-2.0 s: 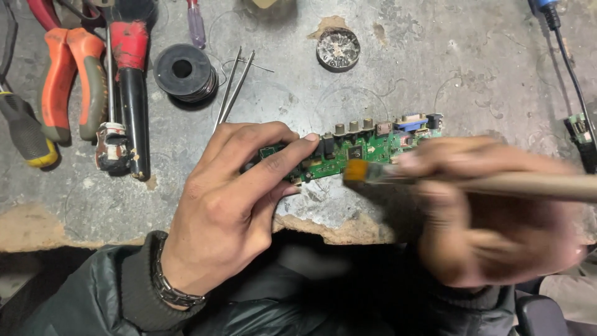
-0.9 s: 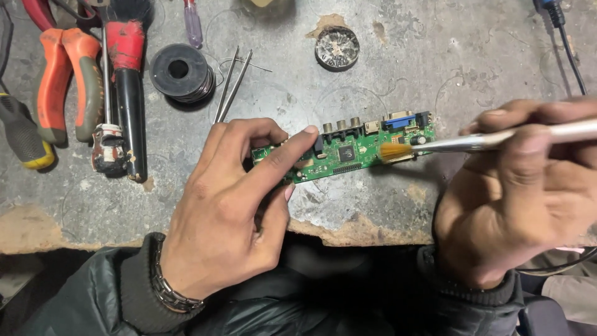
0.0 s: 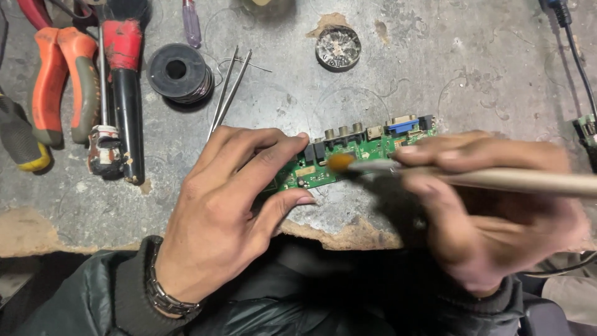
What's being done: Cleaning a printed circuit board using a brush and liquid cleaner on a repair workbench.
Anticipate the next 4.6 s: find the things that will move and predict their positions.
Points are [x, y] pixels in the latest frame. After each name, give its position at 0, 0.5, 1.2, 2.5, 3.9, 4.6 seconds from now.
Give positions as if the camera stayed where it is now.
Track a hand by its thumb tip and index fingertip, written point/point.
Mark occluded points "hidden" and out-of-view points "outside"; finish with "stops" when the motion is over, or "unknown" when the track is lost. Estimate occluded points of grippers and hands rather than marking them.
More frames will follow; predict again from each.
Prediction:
green circuit board: [349, 154] [344, 158] [343, 159] [337, 169] stops
long-handled paintbrush with orange bristles: [476, 178] [457, 205] [491, 160] [482, 149] [500, 160] [524, 162]
clear plastic bottle with red cap: [263, 3] [263, 3] [263, 3] outside [138, 142] [134, 128]
left hand: [309, 195]/[300, 137] [308, 196]/[299, 137] [308, 190]/[295, 136] outside [163, 179]/[167, 85] [147, 171]/[178, 76]
right hand: [420, 173]/[490, 164] [390, 198]/[418, 185] [469, 151]/[533, 112] [430, 148]/[467, 121] [431, 155]/[475, 129] [450, 156]/[487, 137]

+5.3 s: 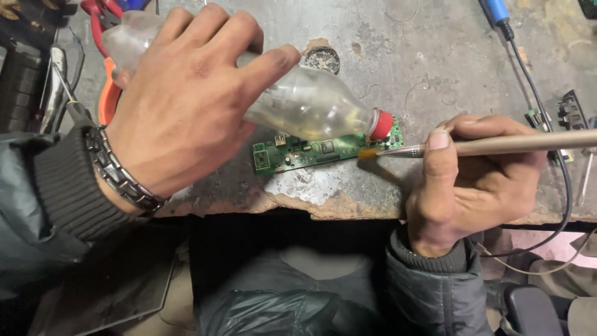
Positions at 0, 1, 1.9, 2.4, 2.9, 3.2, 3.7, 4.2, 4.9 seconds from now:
long-handled paintbrush with orange bristles: [485, 146] [465, 145] [476, 145] [479, 134] [479, 117] [483, 120] [459, 113] [460, 104] [379, 135]
clear plastic bottle with red cap: [257, 86] [136, 116] [212, 22] [226, 12] [243, 0] stops
left hand: [242, 110]/[287, 55] [133, 137]/[170, 74] [202, 61]/[150, 60] unknown
right hand: [439, 132]/[472, 132] [440, 128]/[479, 135] [458, 129]/[492, 132] [449, 119]/[482, 115] [437, 108]/[496, 70] [439, 114]/[493, 77] [404, 116]/[448, 86] [402, 103]/[424, 98] [324, 142]/[340, 134]

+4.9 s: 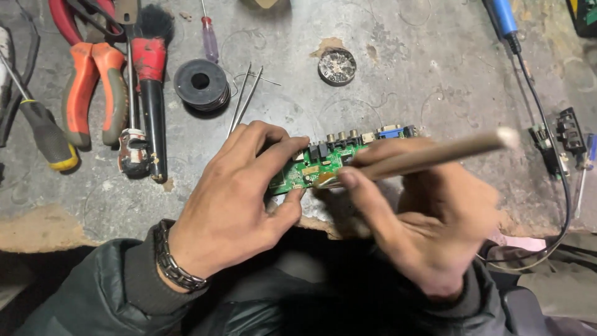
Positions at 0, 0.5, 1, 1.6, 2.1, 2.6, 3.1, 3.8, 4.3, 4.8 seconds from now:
long-handled paintbrush with orange bristles: [415, 161] [411, 158] [408, 205] [467, 186] [473, 176] [477, 172] [453, 180] [471, 173] [501, 151] [451, 156]
right hand: [350, 165]/[368, 156] [354, 165]/[371, 153] [357, 176]/[353, 181] [404, 163]/[433, 162] [414, 156]/[435, 155] [399, 160]/[420, 156] [385, 165]/[406, 158] [409, 155]/[425, 152] [427, 140]/[446, 136] [391, 154]/[403, 143]

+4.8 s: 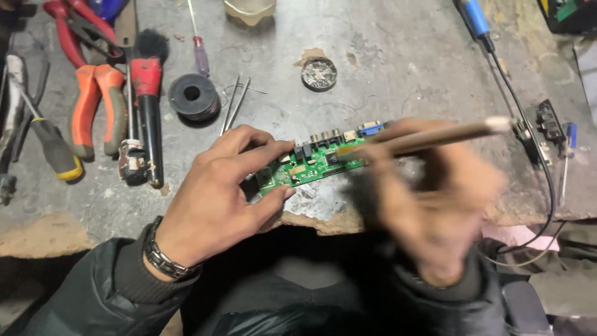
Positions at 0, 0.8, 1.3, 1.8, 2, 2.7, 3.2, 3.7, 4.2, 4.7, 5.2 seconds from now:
long-handled paintbrush with orange bristles: [422, 140] [444, 152] [412, 167] [452, 149] [444, 157] [465, 127] [434, 160] [391, 188] [442, 145] [503, 91] [427, 89]
right hand: [367, 142]/[379, 133] [376, 142]/[389, 135] [363, 169]/[380, 155] [389, 150]/[409, 139] [374, 159]/[388, 148] [400, 123]/[417, 119] [364, 156]/[396, 158] [351, 175]/[359, 167] [393, 143]/[404, 134] [431, 101]/[454, 92] [392, 116]/[402, 109]

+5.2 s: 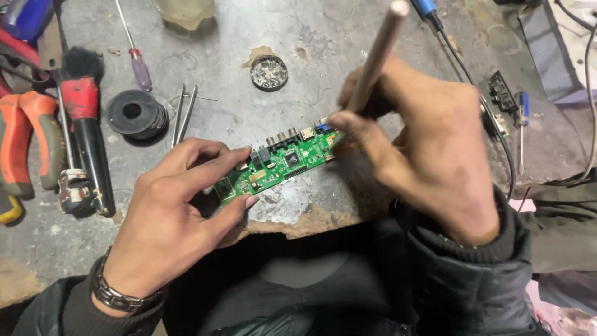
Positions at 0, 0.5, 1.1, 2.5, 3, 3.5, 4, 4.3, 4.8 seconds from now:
long-handled paintbrush with orange bristles: [366, 79] [393, 62] [394, 62] [454, 107] [439, 129] [399, 120] [364, 141] [408, 147] [401, 149]
left hand: [249, 198]/[248, 149] [250, 197]/[249, 148] [252, 198]/[250, 148] [251, 198]/[248, 150] [253, 192]/[251, 145] [251, 188]/[251, 140] stops
right hand: [336, 110]/[346, 101] [345, 90]/[362, 76] [361, 91]/[368, 83] [403, 109]/[416, 98] [386, 137]/[397, 127] [350, 127]/[364, 125] [325, 140]/[338, 133] [348, 138]/[363, 130] [353, 150]/[367, 136]

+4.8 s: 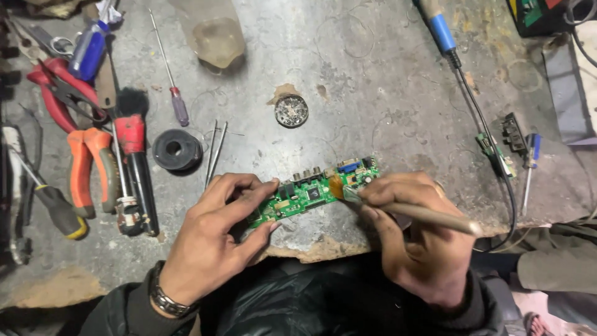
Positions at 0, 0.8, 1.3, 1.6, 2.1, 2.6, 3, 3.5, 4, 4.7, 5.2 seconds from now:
green circuit board: [311, 193] [309, 193] [309, 192] [309, 190] [310, 190] [309, 194] [306, 192] [302, 193] [304, 189] [302, 177] [305, 179]
long-handled paintbrush with orange bristles: [406, 210] [402, 196] [386, 201] [388, 204] [348, 244] [344, 231] [357, 232] [359, 246] [395, 213] [379, 233] [351, 239]
left hand: [274, 223]/[275, 182] [275, 226]/[275, 184] [274, 225]/[274, 184] [273, 223]/[275, 182] [271, 224]/[273, 183] [270, 223]/[273, 182] [272, 222]/[267, 176] [268, 221]/[265, 188] [271, 221]/[265, 187] [267, 219]/[269, 185] [250, 216]/[268, 184]
right hand: [364, 202]/[376, 196] [357, 196]/[367, 190] [356, 202]/[359, 199] [339, 207]/[355, 196] [310, 221]/[322, 222] [308, 227]/[323, 219] [316, 220]/[328, 220] [321, 234]/[327, 229] [351, 201]/[369, 201] [337, 213]/[358, 216] [317, 230]/[323, 224]

